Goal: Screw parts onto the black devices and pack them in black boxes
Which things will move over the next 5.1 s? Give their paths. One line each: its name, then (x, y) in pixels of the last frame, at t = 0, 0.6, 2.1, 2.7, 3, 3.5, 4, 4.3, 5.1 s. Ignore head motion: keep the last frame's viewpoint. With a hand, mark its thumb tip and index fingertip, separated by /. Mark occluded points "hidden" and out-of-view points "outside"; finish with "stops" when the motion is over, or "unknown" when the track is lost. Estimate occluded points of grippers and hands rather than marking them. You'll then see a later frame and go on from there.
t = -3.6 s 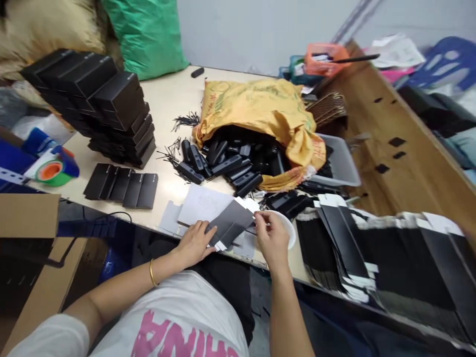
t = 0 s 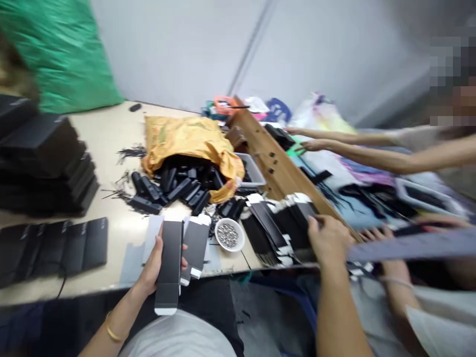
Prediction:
black cardboard box with white flaps: (170, 266) (173, 242) (172, 245) (209, 207) stops
black oblong plastic device: hidden hidden hidden (148, 181) (148, 176) (167, 217) (166, 218) (166, 217) (161, 218)
left hand: (160, 234)/(180, 234) (172, 218)/(164, 206) (164, 226)/(157, 207) (160, 181)/(140, 170) (154, 179)/(139, 169) (160, 209)/(164, 207) (157, 210)/(163, 206) stops
right hand: (307, 215)/(308, 219) (175, 220)/(177, 206) (180, 217)/(180, 217) (229, 195)/(232, 192) (225, 235)/(225, 239) (187, 221)/(187, 223) (184, 223)/(186, 224) (181, 223)/(184, 222) (181, 225)/(180, 229)

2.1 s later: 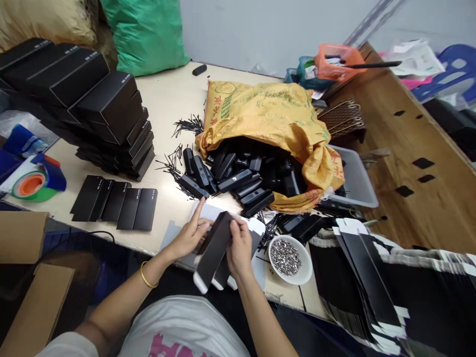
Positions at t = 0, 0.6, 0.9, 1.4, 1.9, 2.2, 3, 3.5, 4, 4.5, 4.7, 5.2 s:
black cardboard box with white flaps: (214, 250) (274, 220) stops
black oblong plastic device: hidden (200, 165) (201, 160) (214, 214) (213, 215) (214, 214) (209, 216) (202, 206) (201, 206) (193, 200) (177, 202) (209, 220)
left hand: (211, 227)/(205, 200) (213, 169)/(194, 151) (207, 165)/(192, 150) (208, 203)/(213, 201) (204, 203)/(211, 201) (204, 202)/(211, 201) (208, 206)/(209, 202) (204, 205)/(204, 199) (207, 207)/(208, 204) (192, 194)/(192, 192) (178, 194)/(178, 192) (216, 216)/(212, 204)
right hand: (231, 221)/(229, 218) (313, 214)/(318, 210) (283, 258)/(281, 262) (240, 231)/(238, 232) (236, 233)/(237, 232) (231, 229)/(234, 228) (230, 232)/(228, 234) (260, 243)/(257, 242) (396, 317)/(468, 348) (225, 239)/(226, 233) (222, 239)/(224, 235) (273, 245)/(269, 240)

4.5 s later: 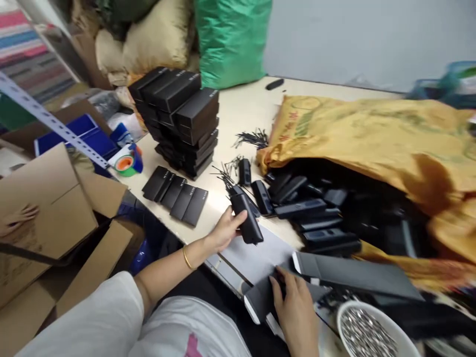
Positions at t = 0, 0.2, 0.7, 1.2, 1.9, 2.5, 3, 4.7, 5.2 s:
black cardboard box with white flaps: (356, 275) (356, 275) (356, 275) (308, 267) (296, 240) (277, 243) (295, 257) hidden hidden
black oblong plastic device: (246, 216) (229, 212) (257, 244) (255, 243) (254, 240) (276, 240) hidden hidden hidden
left hand: (248, 208)/(245, 208) (233, 205)/(231, 203) (268, 243)/(263, 228) (300, 287)/(296, 231) (259, 251)/(265, 227) (283, 259)/(275, 216) (292, 270)/(301, 236) unknown
right hand: (274, 274)/(275, 268) (270, 272)/(271, 269) (350, 314)/(343, 305) (310, 280)/(324, 248) (303, 243)/(327, 227) (356, 285)/(349, 285) (355, 286)/(345, 275) (353, 311)/(340, 308) outside

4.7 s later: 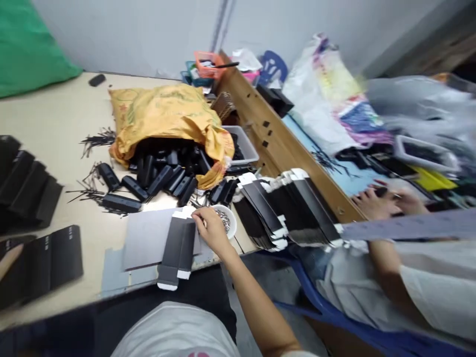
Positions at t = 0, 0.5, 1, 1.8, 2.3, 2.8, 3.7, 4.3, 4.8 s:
black cardboard box with white flaps: (178, 248) (178, 248) (178, 248) (178, 248) (167, 245) (157, 250) (157, 250) (157, 250) (169, 245)
black oblong plastic device: (121, 203) (121, 203) (121, 203) (106, 175) (120, 200) (131, 200) (138, 220) (134, 218) (129, 207)
right hand: (194, 213)/(192, 217) (227, 223)/(225, 226) (219, 219)/(221, 222) (179, 221)/(181, 213) (184, 217)/(184, 214) (213, 217)/(213, 220) (159, 220)/(158, 221) (160, 225)/(164, 214) (182, 222)/(187, 216)

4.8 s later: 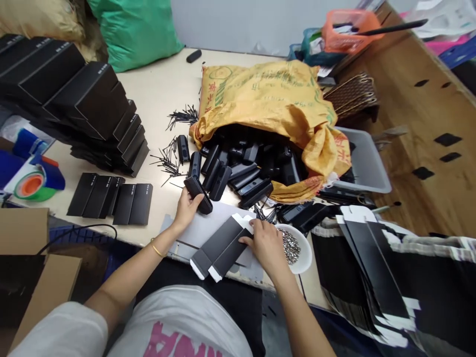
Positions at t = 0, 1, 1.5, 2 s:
black cardboard box with white flaps: (223, 247) (215, 252) (207, 250) (203, 248)
left hand: (204, 194)/(196, 183) (226, 220)/(219, 200) (226, 229)/(210, 196) (219, 222)/(206, 194)
right hand: (241, 229)/(249, 226) (231, 214)/(230, 213) (230, 207)/(227, 211) (228, 219)/(224, 213)

